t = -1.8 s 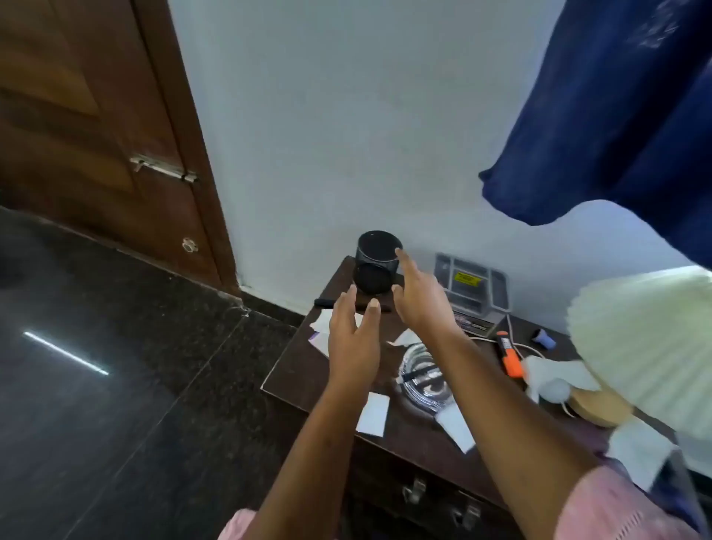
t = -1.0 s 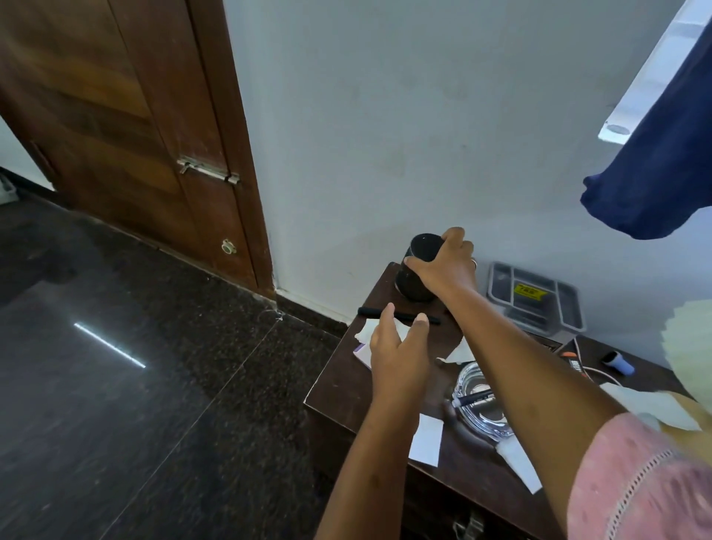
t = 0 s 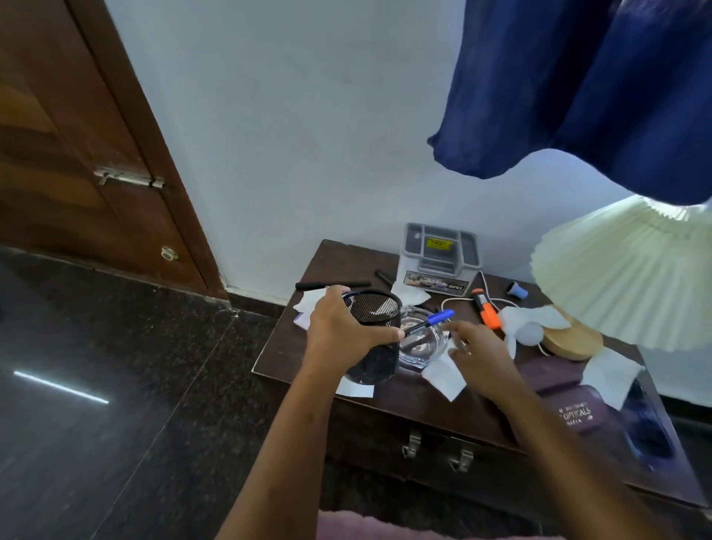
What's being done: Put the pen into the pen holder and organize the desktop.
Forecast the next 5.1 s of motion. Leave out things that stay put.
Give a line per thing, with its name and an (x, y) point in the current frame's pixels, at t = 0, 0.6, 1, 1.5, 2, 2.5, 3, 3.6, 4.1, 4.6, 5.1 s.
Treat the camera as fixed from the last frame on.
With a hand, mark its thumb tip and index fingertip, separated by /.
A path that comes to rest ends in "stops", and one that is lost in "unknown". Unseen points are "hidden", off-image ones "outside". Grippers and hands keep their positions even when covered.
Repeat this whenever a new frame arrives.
black mesh pen holder: (372, 335) (387, 336) (400, 336) (393, 330) (395, 329) (399, 330) (402, 341) (405, 336) (392, 328) (350, 324) (325, 308)
pen with bright blue cap: (427, 323) (458, 297) (437, 288) (420, 299) (407, 293) (399, 292) (414, 300) (410, 290) (390, 286) (348, 279) (305, 271)
gray pen: hidden (457, 345) (463, 337) (471, 326) (479, 315) (442, 283) (421, 303) (411, 302) (396, 297) (360, 288) (320, 279)
orange highlighter: (486, 310) (486, 310) (486, 310) (486, 310) (486, 310) (486, 310) (486, 310) (480, 298) (432, 259) (367, 310) (334, 295)
left hand: (405, 329)/(358, 289) (404, 369)/(383, 295) (415, 366)/(396, 288) (411, 354)/(388, 284) (415, 351)/(385, 276) (417, 349)/(390, 276) (419, 367)/(398, 281) (422, 359)/(396, 277) (408, 353)/(379, 274) (373, 338)/(334, 270) (349, 318)/(300, 261)
right hand: (456, 347)/(440, 326) (463, 292)/(455, 289) (426, 287)/(435, 249) (464, 336)/(464, 339) (475, 292)/(466, 291) (419, 286)/(407, 288) (416, 293)/(406, 294) (472, 305)/(470, 315) (419, 256)/(426, 250) (366, 284)/(368, 283) (343, 296)/(337, 295)

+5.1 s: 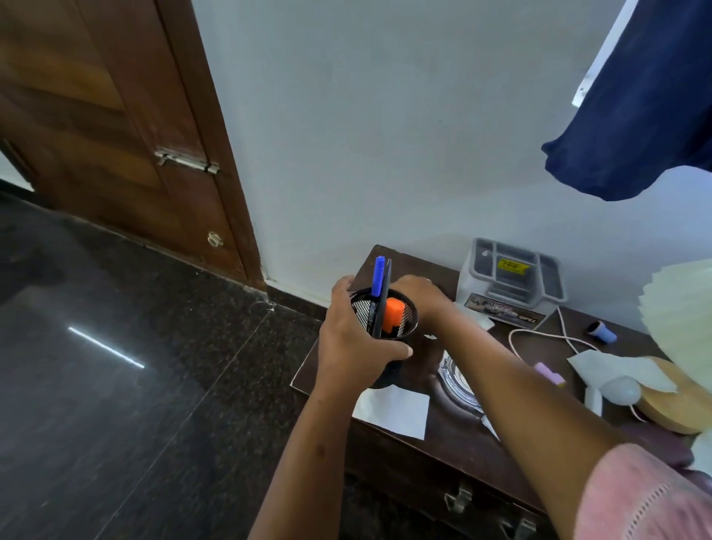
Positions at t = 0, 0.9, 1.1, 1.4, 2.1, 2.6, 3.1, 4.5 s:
black mesh pen holder: (384, 332) (390, 337) (389, 338) (392, 334) (395, 332) (414, 333) (427, 336) (444, 328)
pen with bright blue cap: (375, 292) (388, 295) (391, 295) (386, 294) (389, 291) (411, 296) (436, 301) (452, 348)
gray pen: (383, 297) (394, 301) (399, 301) (393, 299) (396, 298) (417, 302) (441, 309) hidden
orange highlighter: (393, 315) (402, 322) (403, 323) (400, 319) (402, 317) (424, 322) (445, 327) hidden
dark navy pen: (401, 304) (433, 312) (422, 307) (418, 301) (420, 300) (443, 305) hidden (426, 325)
dark navy pen: (442, 292) (442, 292) (442, 292) (442, 292) (459, 268) (569, 263) (473, 321) (425, 312)
left hand: (409, 346)/(358, 272) (421, 352)/(365, 275) (421, 350)/(367, 276) (419, 350)/(363, 273) (422, 347)/(365, 271) (442, 353)/(388, 274) (456, 367)/(411, 270) (432, 359)/(416, 273)
right hand: (394, 311)/(387, 309) (415, 315)/(413, 319) (404, 314)/(403, 308) (445, 284)/(441, 268) (457, 272)/(461, 263) (620, 248)/(630, 244) (471, 314)/(473, 303) (424, 362)/(461, 295)

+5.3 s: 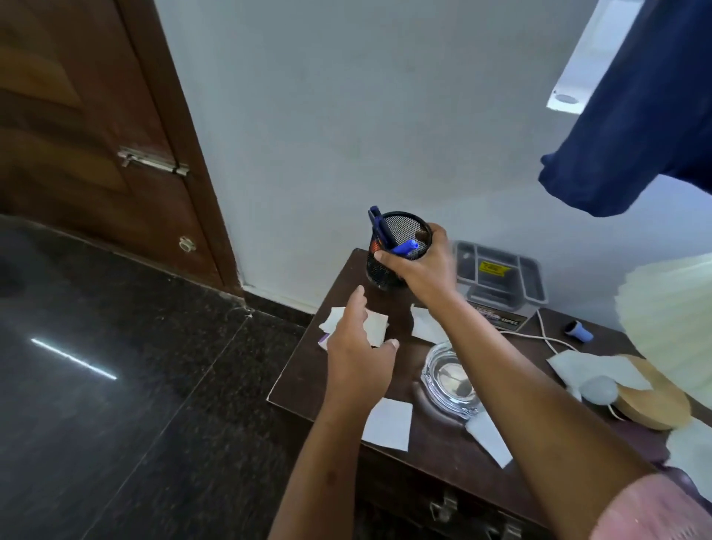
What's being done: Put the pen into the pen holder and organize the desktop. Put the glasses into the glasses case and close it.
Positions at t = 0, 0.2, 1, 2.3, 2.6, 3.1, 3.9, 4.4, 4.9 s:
maroon glasses case: (643, 443) (643, 443) (643, 443) (660, 510) (684, 500) outside (649, 506) (627, 493) (588, 450)
blue glasses: outside outside outside outside outside outside outside outside (650, 496)
left hand: (393, 341)/(363, 284) (380, 337)/(348, 286) (377, 342)/(342, 296) (565, 509)/(580, 453) outside/(594, 448) (602, 477)/(586, 470) (593, 473)/(575, 459) (553, 421)/(547, 432) (533, 390)/(501, 397)
right hand: (376, 252)/(418, 226) (365, 254)/(407, 231) (428, 324)/(435, 300) (670, 537)/(661, 457) (682, 526)/(682, 455) (708, 482)/(679, 463) outside outside (641, 499)/(648, 493)

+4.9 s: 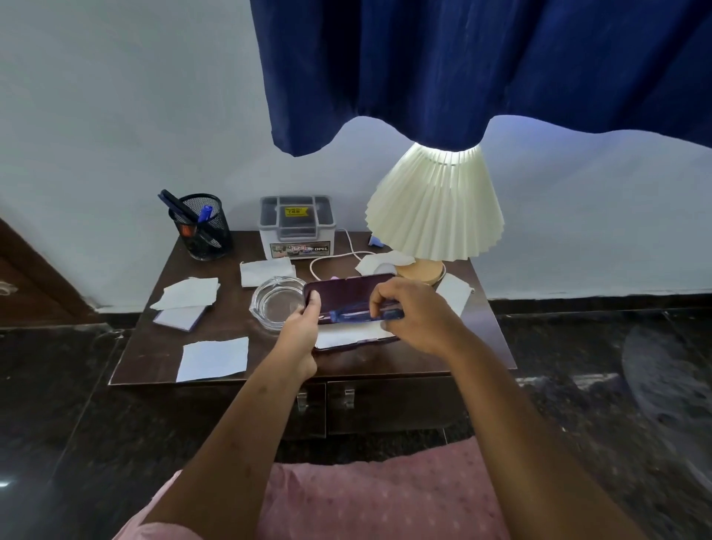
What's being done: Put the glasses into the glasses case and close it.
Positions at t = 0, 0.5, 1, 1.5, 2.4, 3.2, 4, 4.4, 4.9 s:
maroon glasses case: (350, 311) (353, 296) (353, 291) (350, 285) (343, 301) (351, 306) (378, 332) (378, 329) (383, 314)
blue glasses: (358, 316) (350, 307) (347, 316) (352, 303) hidden hidden hidden hidden hidden
left hand: (317, 287)/(314, 305) (313, 276)/(329, 297) (324, 279)/(335, 288) (309, 272)/(318, 271) (335, 286)/(334, 289) (348, 319)/(347, 289) (374, 358)/(373, 325) (369, 349)/(378, 321) (226, 320)/(224, 304)
right hand: (380, 326)/(371, 318) (376, 312)/(351, 304) (377, 301)/(344, 291) (398, 257)/(389, 251) (353, 316)/(351, 282) (357, 330)/(353, 295) (401, 324)/(376, 304) (386, 319)/(374, 297) (320, 304)/(302, 297)

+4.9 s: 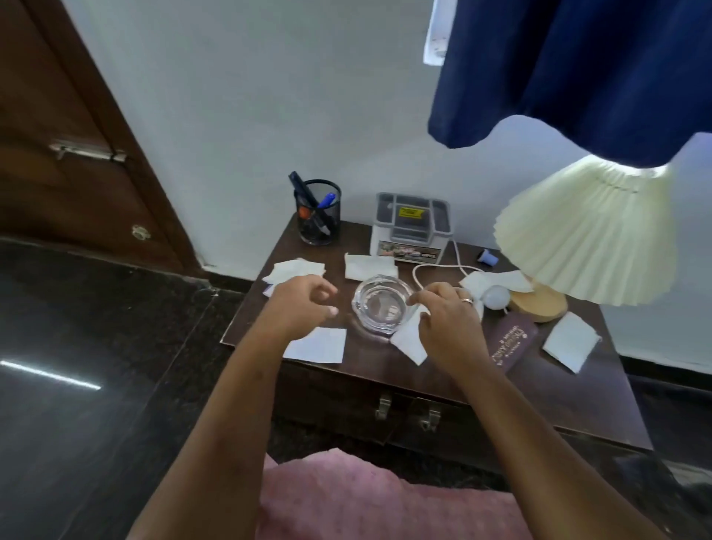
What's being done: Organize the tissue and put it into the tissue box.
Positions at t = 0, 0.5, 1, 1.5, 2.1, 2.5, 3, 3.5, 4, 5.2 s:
white tissue: (317, 345) (302, 341) (366, 301) (376, 298) (380, 311) (404, 330) (408, 326) (411, 322) hidden hidden
white tissue: (411, 335) (411, 335) (411, 335) (409, 335) (454, 313) (432, 329) (419, 292) (422, 300) (403, 301) (445, 320)
white tissue: (572, 342) (572, 342) (572, 342) (572, 342) (572, 342) (572, 342) (572, 342) (572, 342) (572, 342) (527, 308)
left hand: (336, 310)/(334, 293) (299, 334)/(295, 321) (362, 284)/(356, 289) (364, 279)/(363, 276) (369, 294)/(372, 284) (392, 310)/(410, 309) (417, 300)/(438, 295) (401, 276)/(412, 276) (400, 271)/(392, 251) (433, 291)/(452, 301)
right hand: (428, 315)/(410, 303) (316, 338)/(318, 325) (368, 303)/(363, 290) (402, 366)/(411, 335) (458, 293)/(447, 287) (430, 325)/(429, 294) (419, 294)/(420, 289) (450, 281)/(451, 266) (428, 301)/(421, 307) (534, 312)/(527, 298)

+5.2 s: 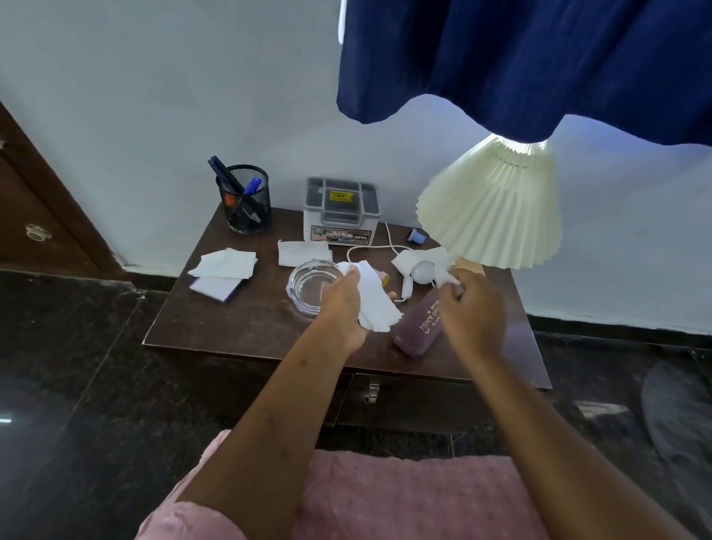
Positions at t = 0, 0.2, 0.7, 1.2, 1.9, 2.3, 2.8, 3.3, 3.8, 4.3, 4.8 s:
white tissue: (447, 278) (359, 280) (349, 284) (339, 287) (341, 281) (342, 281) (345, 282) (323, 281) hidden hidden hidden
white tissue: (422, 259) (422, 259) (422, 259) (421, 258) (424, 252) (424, 250) (415, 251) (351, 236) (326, 277) (287, 274) (219, 262)
left hand: (361, 270)/(378, 277) (340, 255)/(376, 271) (337, 268)/(342, 271) (325, 273)/(325, 268) (327, 270)/(322, 264) (328, 269)/(325, 263) (329, 271)/(329, 266) (308, 272)/(311, 261) (317, 256)/(320, 255) (270, 263)/(260, 258) (206, 256)/(195, 256)
right hand: (451, 281)/(445, 270) (371, 299)/(360, 290) (404, 274)/(385, 262) (414, 294)/(402, 279) (414, 294)/(399, 280) (415, 288)/(408, 264) (415, 283)/(412, 261) (360, 240)/(353, 224) (342, 276)/(319, 244) (318, 257)/(303, 251) (241, 265)/(240, 260)

